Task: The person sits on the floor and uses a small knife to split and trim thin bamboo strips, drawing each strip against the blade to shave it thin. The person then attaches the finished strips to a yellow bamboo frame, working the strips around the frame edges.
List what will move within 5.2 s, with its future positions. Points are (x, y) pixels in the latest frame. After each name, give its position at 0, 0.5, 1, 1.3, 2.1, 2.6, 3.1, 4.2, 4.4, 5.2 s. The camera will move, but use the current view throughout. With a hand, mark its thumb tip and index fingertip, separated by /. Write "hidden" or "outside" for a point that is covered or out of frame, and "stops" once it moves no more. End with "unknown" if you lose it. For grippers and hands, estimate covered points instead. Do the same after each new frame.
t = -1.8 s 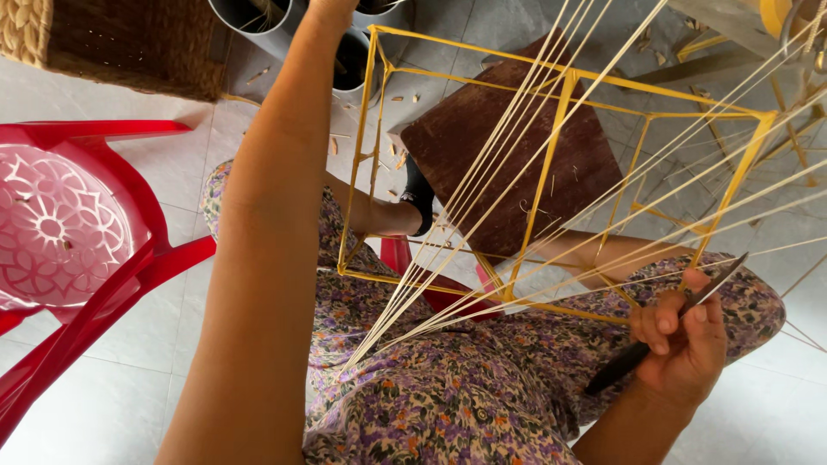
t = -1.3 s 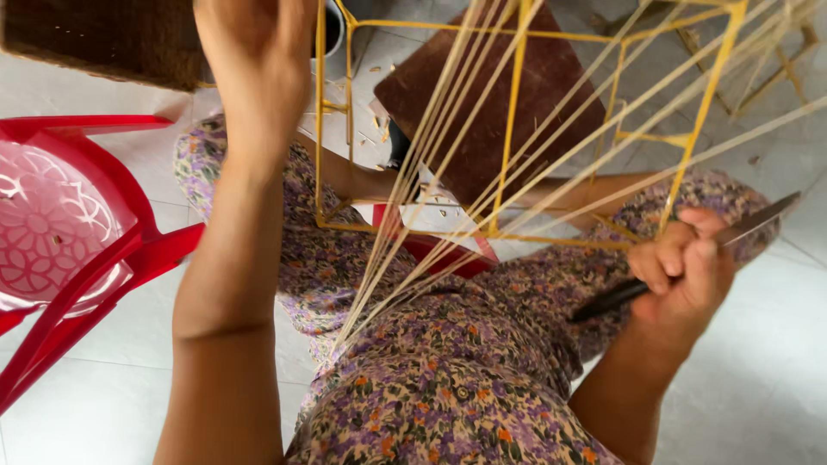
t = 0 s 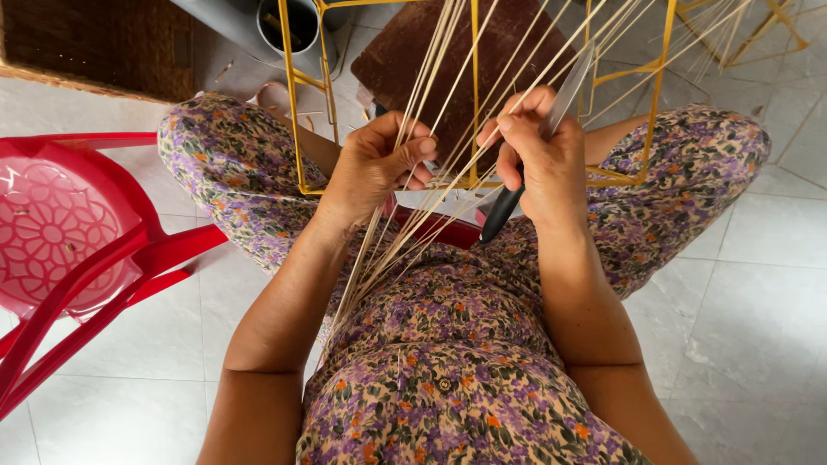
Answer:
small knife with black handle: (535, 149) (536, 150) (559, 142) (567, 146) (545, 144) (554, 139) (709, 129) (588, 127) (563, 130) (591, 128)
bunch of thin bamboo strips: (407, 136) (414, 137) (407, 138) (402, 138) (414, 149) (415, 165) (377, 173) (388, 145) (403, 140) (340, 354)
single thin bamboo strip: hidden hidden hidden hidden hidden hidden (583, 117) (524, 140) (507, 148) (530, 165)
left hand: (426, 143)/(427, 139) (430, 149)/(431, 142) (419, 143)/(435, 139) (409, 134)/(429, 126) (430, 151)/(444, 138) (448, 169)/(453, 159) (405, 194)/(409, 194) (404, 133)/(427, 139) (420, 130)/(439, 132) (450, 244)/(499, 227)
right hand: (506, 116)/(510, 121) (502, 111)/(505, 117) (532, 103)/(519, 99) (538, 97)/(532, 93) (517, 99)/(508, 104) (531, 92)/(520, 94) (756, 48)/(734, 59) (571, 83)/(557, 107) (532, 96)/(519, 111) (565, 72)/(543, 52)

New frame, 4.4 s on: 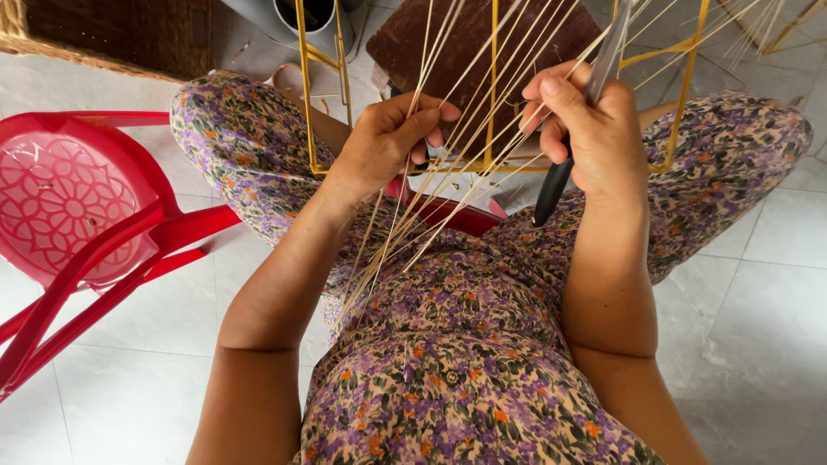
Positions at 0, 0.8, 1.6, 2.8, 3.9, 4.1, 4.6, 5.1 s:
small knife with black handle: (584, 114) (614, 111) (591, 294) (522, 337) (511, 319) (520, 320) (529, 329) (511, 325)
bunch of thin bamboo strips: (413, 116) (364, 209) stops
single thin bamboo strip: (523, 132) (547, 149) (385, 165) (336, 136) (338, 129) (335, 129) (314, 138) (299, 135)
left hand: (434, 112)/(453, 114) (459, 229)/(511, 211) (495, 263)/(547, 242) (514, 242)/(505, 211) (522, 190)/(533, 146) (527, 198)/(540, 155) (508, 243)/(517, 213) (502, 212)/(518, 179)
right hand: (552, 76)/(538, 93) (588, 49)/(566, 28) (650, 332)/(604, 169) (569, 344)/(538, 195) (542, 315)/(540, 209) (562, 313)/(551, 197) (573, 323)/(547, 196) (546, 312)/(538, 189)

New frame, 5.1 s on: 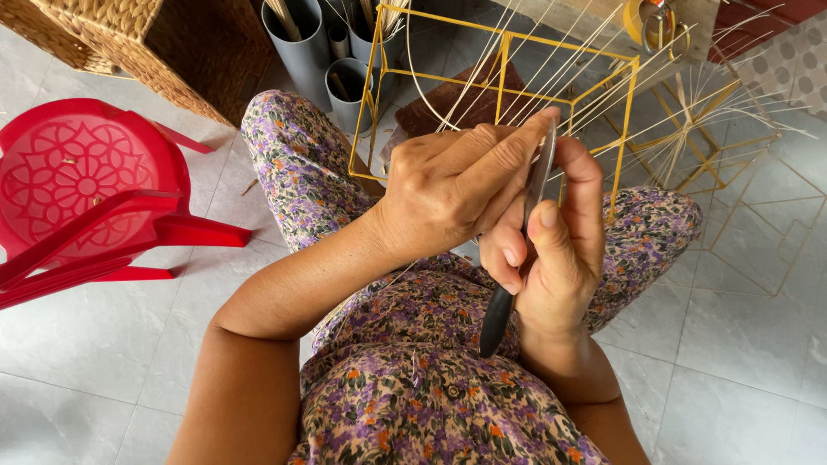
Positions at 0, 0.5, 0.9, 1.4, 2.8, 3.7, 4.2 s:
small knife with black handle: (523, 239) (535, 228) (541, 237) (539, 244) (525, 238) (532, 232) (531, 229)
single thin bamboo strip: (415, 75) (418, 68) (425, 66) (436, 67) (416, 68) (455, 63) (443, 67)
left hand: (522, 161)/(547, 106) (533, 166)/(557, 107) (535, 162)/(553, 121) (539, 164)/(546, 129) (523, 161)/(533, 127) (525, 156)/(526, 134) (525, 161)/(520, 147)
right hand: (554, 206)/(547, 144) (577, 194)/(554, 146) (589, 205)/(559, 144) (579, 216)/(561, 149) (560, 200)/(544, 147) (567, 200)/(545, 144) (561, 198)/(545, 143)

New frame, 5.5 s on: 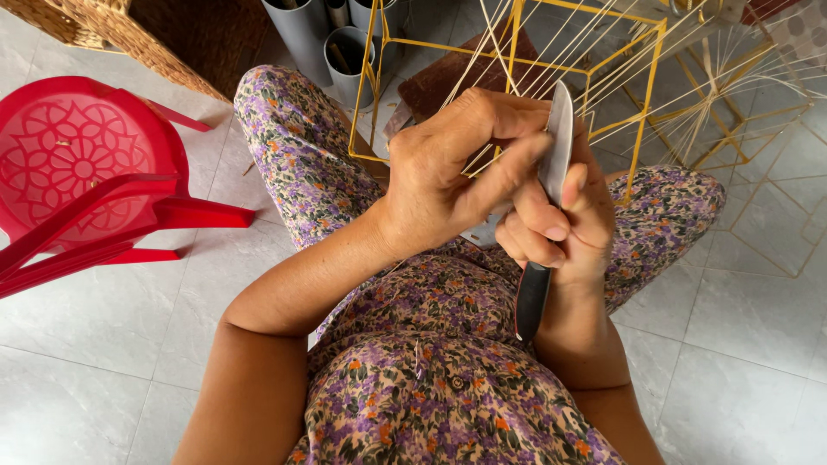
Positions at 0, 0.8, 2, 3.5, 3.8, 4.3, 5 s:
small knife with black handle: (547, 213) (529, 206) (474, 171) (620, 115) (591, 116) (539, 134) (544, 145)
single thin bamboo strip: (496, 41) (467, 31) (465, 33) (518, 113) (555, 132) (499, 144) (492, 122)
left hand: (532, 140)/(531, 119) (513, 119)/(506, 119) (429, 127)/(426, 123) (348, 197)/(347, 188) (370, 194)/(363, 151) (528, 122)/(532, 93) (499, 105)/(516, 125)
right hand: (590, 171)/(549, 115) (564, 180)/(539, 114) (467, 159)/(482, 97) (613, 102)/(685, 52) (577, 106)/(604, 63) (528, 117)/(546, 71) (524, 122)/(581, 76)

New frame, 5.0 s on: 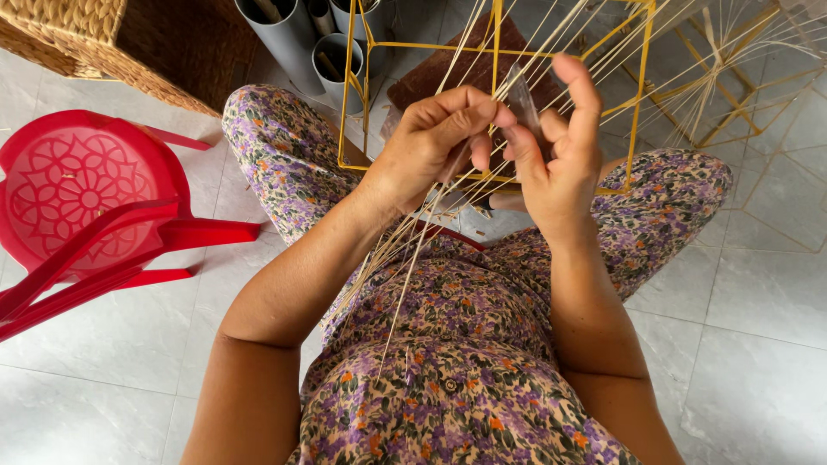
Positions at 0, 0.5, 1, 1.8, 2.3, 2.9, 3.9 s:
small knife with black handle: (532, 142) (525, 162) (507, 170) (651, 186) (560, 188) (564, 245) (523, 210)
single thin bamboo strip: (478, 123) (481, 123) (502, 104) (695, 75) (572, 84) (468, 68) (643, 92)
left hand: (483, 106)/(503, 124) (475, 112)/(492, 134) (451, 88)/(457, 98) (174, 62)/(196, 67) (392, 119)/(398, 92) outside/(472, 1) (493, 166)/(497, 167)
right hand: (510, 120)/(564, 69) (505, 133)/(547, 68) (493, 142)/(504, 88) (699, 143)/(700, 100) (591, 144)/(571, 89) (569, 229)/(537, 202) (516, 178)/(510, 142)

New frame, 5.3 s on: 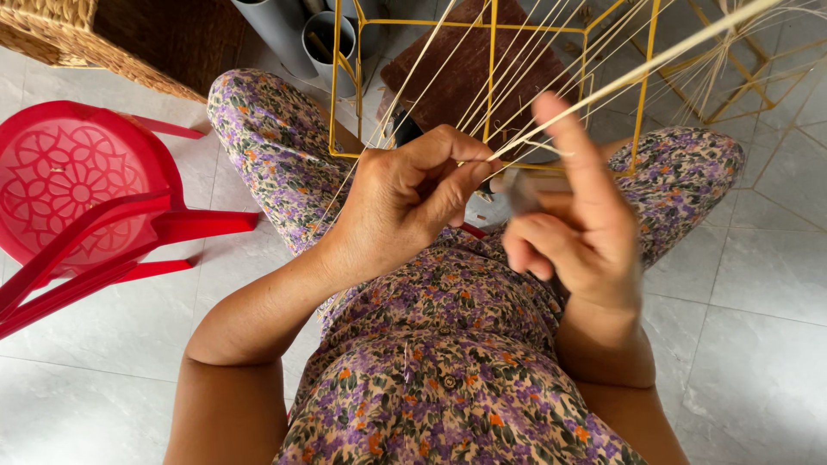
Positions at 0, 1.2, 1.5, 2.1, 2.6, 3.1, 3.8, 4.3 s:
small knife with black handle: (532, 226) (562, 184) (520, 208) (560, 178) (611, 164) (595, 171) (640, 201) (635, 249)
single thin bamboo strip: (640, 74) (635, 96) (641, 80) (615, 97) (629, 109) (631, 84) (626, 110) (575, 82)
left hand: (480, 171)/(487, 162) (474, 203)/(480, 198) (484, 183)/(492, 174) (455, 203)/(461, 203) (424, 212)/(427, 212) (461, 190)/(466, 185) (445, 179)/(446, 180) (448, 177)/(457, 181)
right hand: (527, 201)/(551, 116) (568, 154)/(557, 138) (515, 183)/(513, 146) (559, 151)/(547, 141) (624, 122)/(607, 117) (607, 129)/(632, 67) (684, 157)/(699, 124) (680, 213)/(671, 153)

